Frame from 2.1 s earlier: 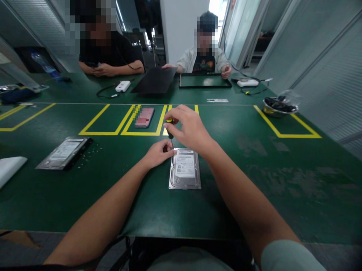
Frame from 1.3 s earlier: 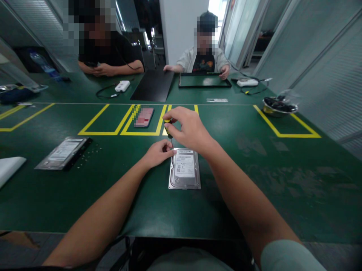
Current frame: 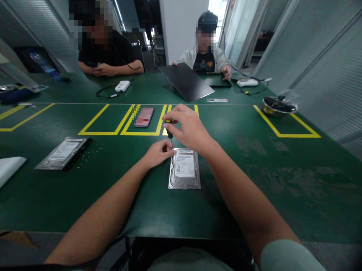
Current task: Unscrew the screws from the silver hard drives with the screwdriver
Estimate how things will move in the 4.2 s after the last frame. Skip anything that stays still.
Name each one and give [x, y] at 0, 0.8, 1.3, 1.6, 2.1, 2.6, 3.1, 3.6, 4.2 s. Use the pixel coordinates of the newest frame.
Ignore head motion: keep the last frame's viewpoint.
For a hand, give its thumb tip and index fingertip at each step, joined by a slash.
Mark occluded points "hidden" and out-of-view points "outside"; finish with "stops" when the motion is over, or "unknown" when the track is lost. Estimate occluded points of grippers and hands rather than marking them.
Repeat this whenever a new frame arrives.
black and yellow screwdriver: [170, 134] [170, 133] [169, 134] [169, 134] [170, 133] [170, 134] [170, 134] [170, 134] [171, 126]
right hand: [167, 124]/[162, 122] [170, 124]/[163, 122] [168, 125]/[163, 124] [169, 124]/[162, 122] [173, 124]/[161, 123] [168, 126]/[162, 124] [167, 127]/[163, 124] [167, 127]/[163, 124] [172, 124]/[164, 111]

